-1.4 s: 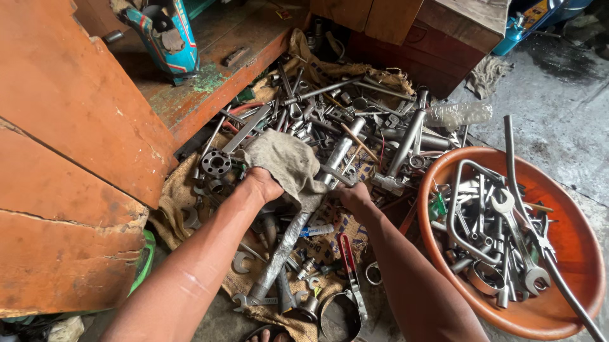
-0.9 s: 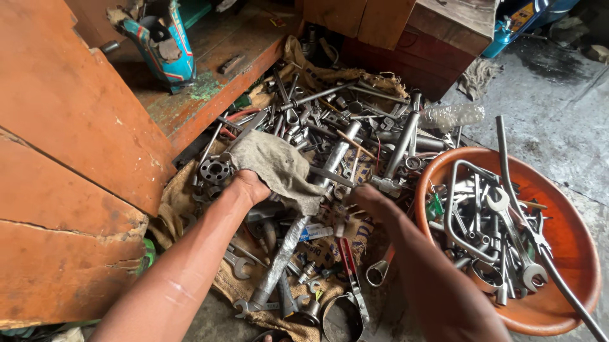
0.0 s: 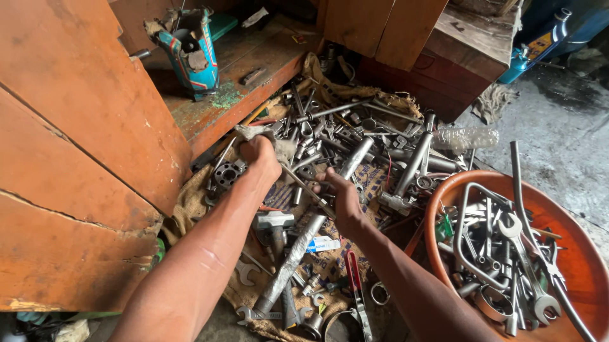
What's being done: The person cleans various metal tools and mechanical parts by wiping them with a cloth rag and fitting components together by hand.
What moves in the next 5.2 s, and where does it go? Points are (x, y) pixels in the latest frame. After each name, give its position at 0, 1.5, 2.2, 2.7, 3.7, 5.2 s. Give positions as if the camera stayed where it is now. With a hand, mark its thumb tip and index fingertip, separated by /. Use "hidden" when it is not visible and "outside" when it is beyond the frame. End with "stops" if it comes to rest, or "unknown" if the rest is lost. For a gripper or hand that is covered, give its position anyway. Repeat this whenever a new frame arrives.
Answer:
grey cloth rag: (271, 145) (307, 156) (311, 173) (336, 171) (332, 208) (347, 205)
T-handle socket wrench with copper-coloured bar: (293, 177) (306, 118) (283, 130) (273, 131) (281, 151) (277, 144)
left hand: (246, 126)/(262, 131) (306, 154)/(311, 155) (273, 111)/(289, 129) (249, 101)/(271, 118) (257, 130)/(265, 138) (255, 113)/(264, 131)
right hand: (333, 170)/(318, 180) (320, 156)/(314, 167) (316, 165)/(313, 192) (355, 170)/(343, 177) (328, 210)/(330, 208) (342, 169)/(337, 164)

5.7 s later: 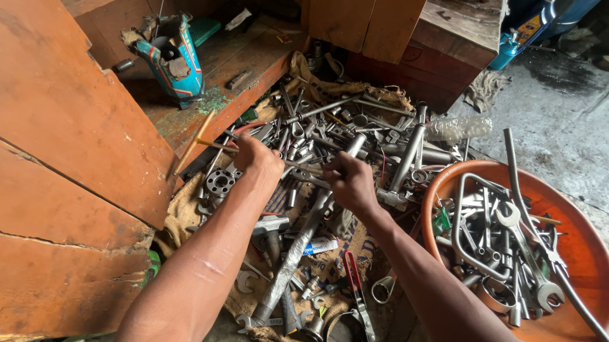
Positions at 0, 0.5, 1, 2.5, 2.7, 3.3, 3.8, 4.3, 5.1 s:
grey cloth rag: (341, 217) (329, 215) (339, 224) (333, 223) (334, 226) (332, 235) (349, 221) (324, 179) (258, 186)
T-handle socket wrench with copper-coloured bar: (265, 157) (267, 153) (268, 156) (271, 156) (265, 152) (387, 172) (532, 256) stops
steel ratchet wrench: (319, 181) hidden hidden hidden hidden hidden hidden (343, 174) (314, 182)
left hand: (248, 131)/(252, 145) (258, 134)/(257, 141) (267, 141)/(263, 143) (278, 134)/(268, 137) (269, 129)/(259, 132) (409, 162)/(418, 153) (374, 174)/(364, 181) (315, 193)/(322, 190) (255, 169)/(268, 172)
right hand: (334, 175)/(329, 173) (338, 177)/(333, 175) (324, 172)/(330, 178) (343, 172)/(334, 169) (346, 177)/(338, 167) (318, 219)/(314, 218) (340, 226)/(348, 198) (338, 173)/(338, 171) (332, 194)/(334, 208)

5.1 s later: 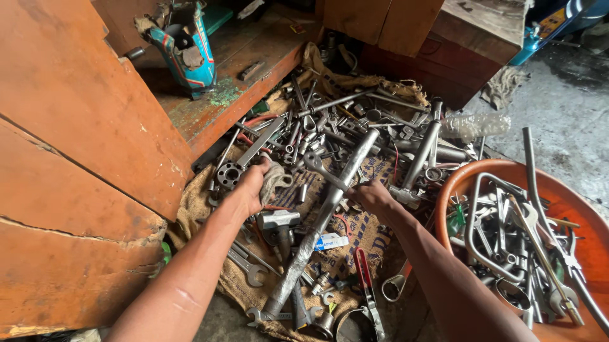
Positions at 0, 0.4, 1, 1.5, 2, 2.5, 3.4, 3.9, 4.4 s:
grey cloth rag: (273, 180) (316, 154) (339, 158) (341, 165) (347, 174) (341, 182) (308, 100) (328, 109) (345, 113)
steel ratchet wrench: (333, 179) (317, 155) (321, 149) (344, 142) (371, 131) (363, 128) (357, 157) (341, 171) (365, 164)
left hand: (270, 162)/(283, 166) (310, 158)/(309, 164) (324, 155)/(334, 167) (331, 177)/(337, 182) (352, 155)/(345, 168) (342, 169)/(329, 180) (318, 104)/(315, 102) (322, 108)/(317, 106) (335, 118)/(331, 113)
right hand: (347, 190)/(348, 204) (334, 180)/(328, 188) (337, 183)/(329, 186) (351, 137)/(348, 154) (377, 100)/(368, 113) (396, 99)/(361, 94) (376, 127)/(348, 130) (341, 125)/(323, 142) (355, 122)/(337, 136)

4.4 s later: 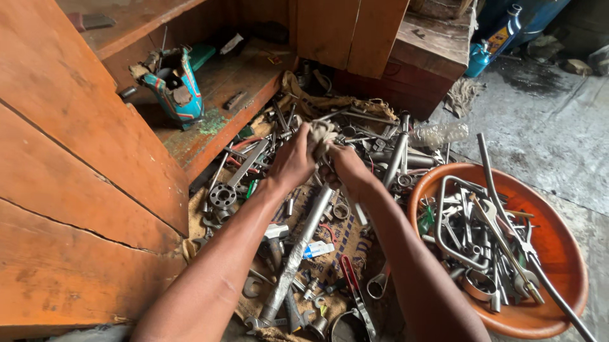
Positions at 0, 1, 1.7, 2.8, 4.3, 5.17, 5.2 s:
grey cloth rag: (322, 140) (309, 152) (282, 180) (311, 172) (315, 197) (448, 188) (448, 185)
steel ratchet wrench: (343, 181) (326, 192) (307, 189) (287, 188) (303, 177) (492, 223) (492, 226)
left hand: (313, 145)/(310, 141) (309, 167)/(302, 151) (278, 154)/(279, 155) (280, 134)/(298, 148) (269, 142)/(284, 138) (277, 137)/(282, 146) (276, 136)/(281, 147)
right hand: (330, 147)/(317, 160) (315, 159)/(304, 173) (297, 162)/(291, 167) (314, 147)/(308, 152) (299, 176)/(299, 178) (474, 175)/(461, 170) (470, 169)/(458, 164)

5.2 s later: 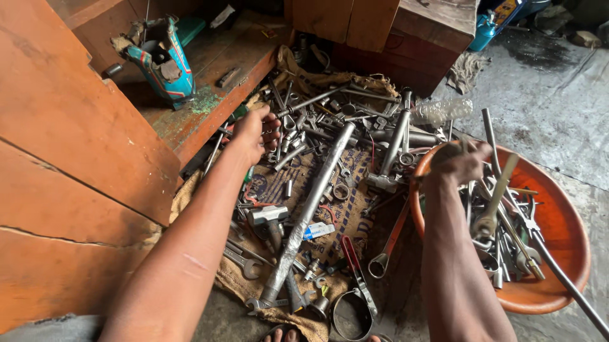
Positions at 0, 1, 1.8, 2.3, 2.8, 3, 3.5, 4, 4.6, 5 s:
grey cloth rag: (449, 157) (333, 179) (314, 145) (311, 136) (284, 133) (287, 148) (305, 151) (296, 161) (304, 157) (298, 147)
steel-headed hammer with dark grip: (280, 247) (283, 240) (295, 174) (314, 155) (302, 147) (299, 150) (309, 152) (284, 148) (279, 144) (288, 130)
left hand: (266, 109)/(271, 120) (266, 222)/(262, 205) (288, 123)/(279, 120) (301, 107)/(289, 108) (271, 95)/(271, 92) (275, 97)/(271, 95) (283, 95)/(287, 89) (256, 98)/(253, 103) (238, 83)/(238, 95) (305, 108)/(304, 126)
right hand: (474, 140)/(461, 135) (336, 162)/(337, 160) (319, 163)/(307, 147) (295, 141)/(294, 142) (285, 133)/(282, 121) (278, 143)/(278, 149) (295, 138)/(295, 139) (301, 166)/(303, 169) (318, 172)/(315, 150) (299, 160)/(300, 145)

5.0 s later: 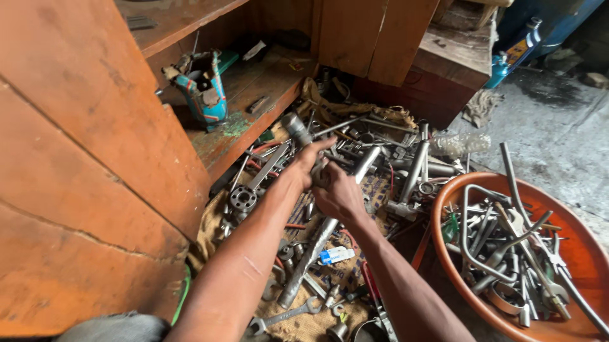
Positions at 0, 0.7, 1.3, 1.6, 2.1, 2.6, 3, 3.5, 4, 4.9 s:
grey cloth rag: (322, 173) (341, 165) (353, 164) (360, 191) (366, 173) (372, 185) (390, 167) (371, 177) (360, 164) (367, 233)
steel-headed hammer with dark grip: (314, 157) (313, 187) (326, 188) (324, 185) (336, 191) (327, 166) (319, 178) (329, 195) (320, 176) (362, 178)
left hand: (329, 136)/(326, 153) (328, 199)/(324, 194) (332, 206)/(327, 201) (311, 200)/(315, 194) (332, 201)/(330, 200) (321, 178)/(320, 174) (307, 177)/(304, 183) (335, 196)/(320, 195) (310, 175)/(308, 181) (358, 176)/(354, 184)
right hand: (323, 185)/(324, 171) (348, 143)/(341, 138) (353, 175)/(365, 166) (352, 192)/(352, 194) (357, 177)/(365, 173) (362, 166)/(353, 171) (393, 137)/(379, 156) (370, 184)/(370, 183) (362, 152)/(355, 151) (361, 213)/(353, 222)

